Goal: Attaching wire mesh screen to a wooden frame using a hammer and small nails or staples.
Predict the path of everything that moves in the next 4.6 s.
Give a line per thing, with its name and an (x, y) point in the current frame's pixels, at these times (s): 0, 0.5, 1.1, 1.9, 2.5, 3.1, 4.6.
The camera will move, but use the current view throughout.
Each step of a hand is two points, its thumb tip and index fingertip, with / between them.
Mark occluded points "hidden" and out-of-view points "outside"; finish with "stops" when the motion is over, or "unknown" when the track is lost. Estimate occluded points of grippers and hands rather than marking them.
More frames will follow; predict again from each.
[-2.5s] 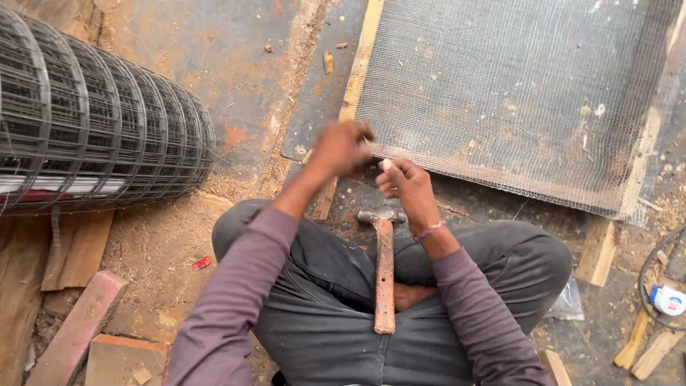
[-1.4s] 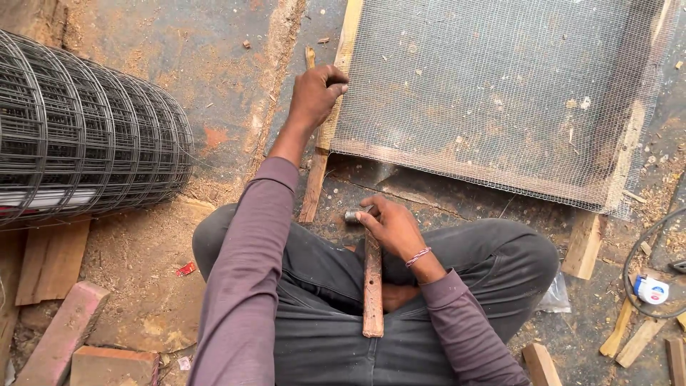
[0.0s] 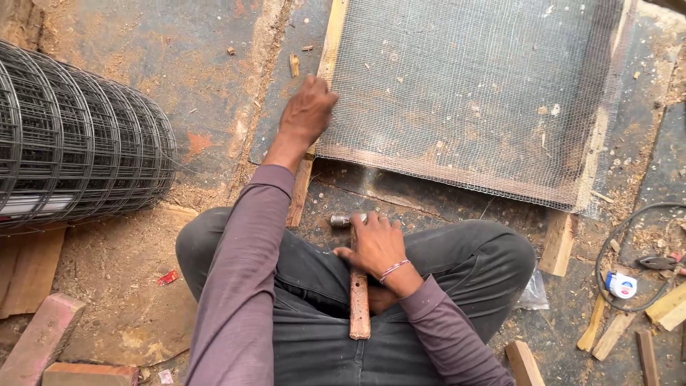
wooden-handled ball-peen hammer: (359, 270) (362, 271) (372, 268) (349, 130) (341, 127) (372, 105) (348, 126)
left hand: (323, 99)/(325, 108) (322, 103)/(332, 95) (318, 104)/(325, 93) (319, 102)/(312, 74) (320, 107)/(308, 79) (314, 108)/(277, 72) (338, 138)/(301, 121)
right hand: (335, 253)/(356, 219) (348, 253)/(359, 212) (354, 249)/(359, 211) (343, 169)/(344, 156) (341, 158)/(345, 147) (362, 148)/(369, 134) (350, 157)/(347, 141)

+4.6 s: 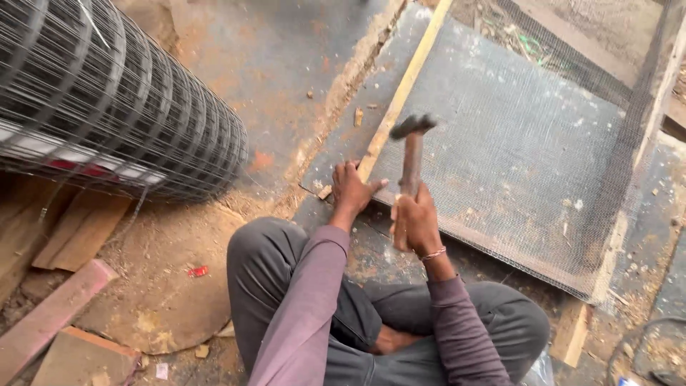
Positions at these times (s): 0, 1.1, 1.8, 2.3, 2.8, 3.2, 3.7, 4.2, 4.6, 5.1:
wooden-handled ball-peen hammer: (411, 169) (408, 167) (408, 156) (410, 168) (424, 165) (402, 195) (385, 264) (399, 275) stops
left hand: (386, 183)/(356, 162) (388, 181)/(355, 161) (387, 179)/(356, 158) (388, 180)/(357, 159) (386, 180)/(357, 156) (384, 177)/(357, 156) (366, 161)/(354, 169) (383, 171)/(372, 175) (378, 172)/(369, 178) (375, 174)/(362, 177)
right hand: (403, 197)/(401, 184) (406, 183)/(399, 179) (402, 192)/(402, 178) (403, 207)/(405, 196) (403, 201)/(413, 193) (398, 239)/(407, 219) (390, 295)/(403, 284) (595, 357)/(601, 358) (555, 314)/(558, 318) (563, 303)/(558, 311)

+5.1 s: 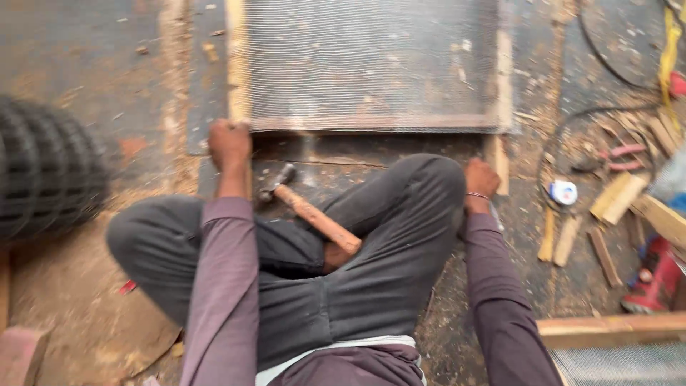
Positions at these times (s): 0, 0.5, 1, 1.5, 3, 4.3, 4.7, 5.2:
wooden-handled ball-peen hammer: (309, 211) (309, 211) (309, 211) (309, 211) (309, 211) (309, 211) (300, 195) (298, 194)
left hand: (245, 123)/(235, 131) (244, 130)/(234, 130) (245, 128)/(236, 131) (247, 128)/(240, 127) (231, 110)/(221, 94) (238, 115)/(230, 88) (237, 110)/(247, 94) (239, 109)/(249, 99)
right hand: (475, 160)/(475, 170) (474, 159)/(484, 160) (414, 98)/(424, 92) (253, 109)/(256, 106) (246, 109)/(249, 107) (276, 162)/(288, 152) (295, 204)/(302, 185) (294, 207)/(303, 189)

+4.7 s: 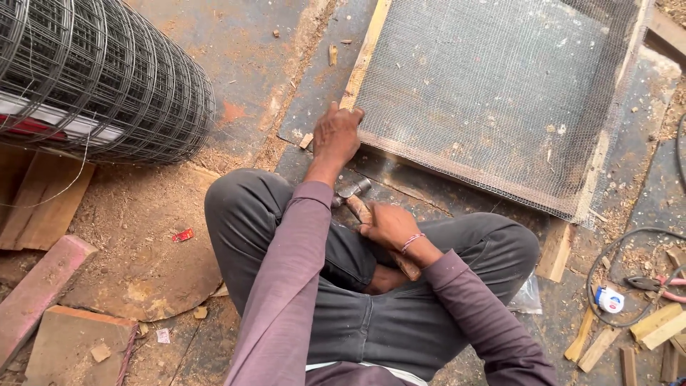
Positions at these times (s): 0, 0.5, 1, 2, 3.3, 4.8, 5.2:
wooden-handled ball-peen hammer: (371, 223) (371, 222) (372, 223) (371, 223) (369, 224) (385, 148) (387, 147)
left hand: (344, 124)/(359, 114) (347, 124)/(358, 118) (348, 126)/(354, 122) (348, 119)/(349, 116) (351, 121)/(354, 121) (348, 126)/(348, 106) (348, 128)/(347, 105)
right hand: (362, 229)/(373, 213) (361, 233)/(374, 217) (361, 234)/(373, 215) (361, 234)/(374, 217) (361, 234)/(373, 218) (376, 156)/(384, 126) (380, 154)/(387, 129)

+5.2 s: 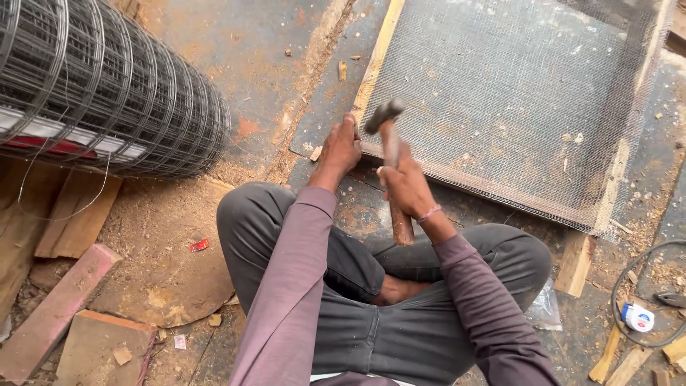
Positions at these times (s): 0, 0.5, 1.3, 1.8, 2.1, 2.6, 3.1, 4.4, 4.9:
wooden-handled ball-peen hammer: (392, 163) (391, 166) (382, 164) (378, 169) (383, 159) (400, 139) (397, 152) (395, 233) (395, 233)
left hand: (355, 145)/(354, 123) (349, 147)/(353, 128) (340, 154)/(334, 149) (344, 158)/(337, 148) (340, 157)/(337, 152) (341, 158)/(337, 152) (339, 156)/(335, 152) (336, 115)/(326, 109) (344, 121)/(337, 117)
right hand: (385, 170)/(392, 146) (383, 176)/(387, 158) (375, 170)/(383, 151) (372, 174)/(376, 154) (376, 160)/(382, 134) (391, 151)/(394, 143) (385, 174)/(403, 139) (566, 286)/(573, 283) (551, 270)/(549, 274)

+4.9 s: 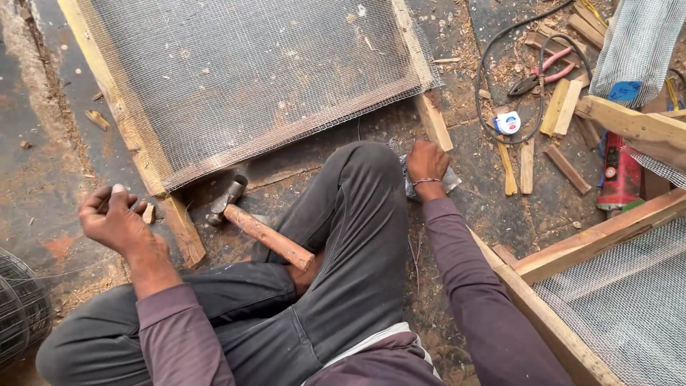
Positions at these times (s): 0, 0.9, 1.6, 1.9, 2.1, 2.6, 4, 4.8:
small metal nail: hidden hidden (305, 223) (302, 221) (258, 223) (160, 205) (225, 167) (232, 167)
left hand: (118, 188)/(107, 190) (345, 208)/(342, 190) (293, 215)/(296, 208) (293, 218)/(295, 210) (252, 217)/(248, 201) (154, 196)/(145, 196) (216, 161)/(218, 157) (222, 160)/(226, 157)
right hand: (415, 146)/(417, 149) (364, 202)/(365, 195) (315, 232)/(317, 212) (311, 231)/(315, 208) (321, 239)/(317, 223) (359, 351)/outside (241, 167)/(247, 171) (244, 172)/(248, 174)

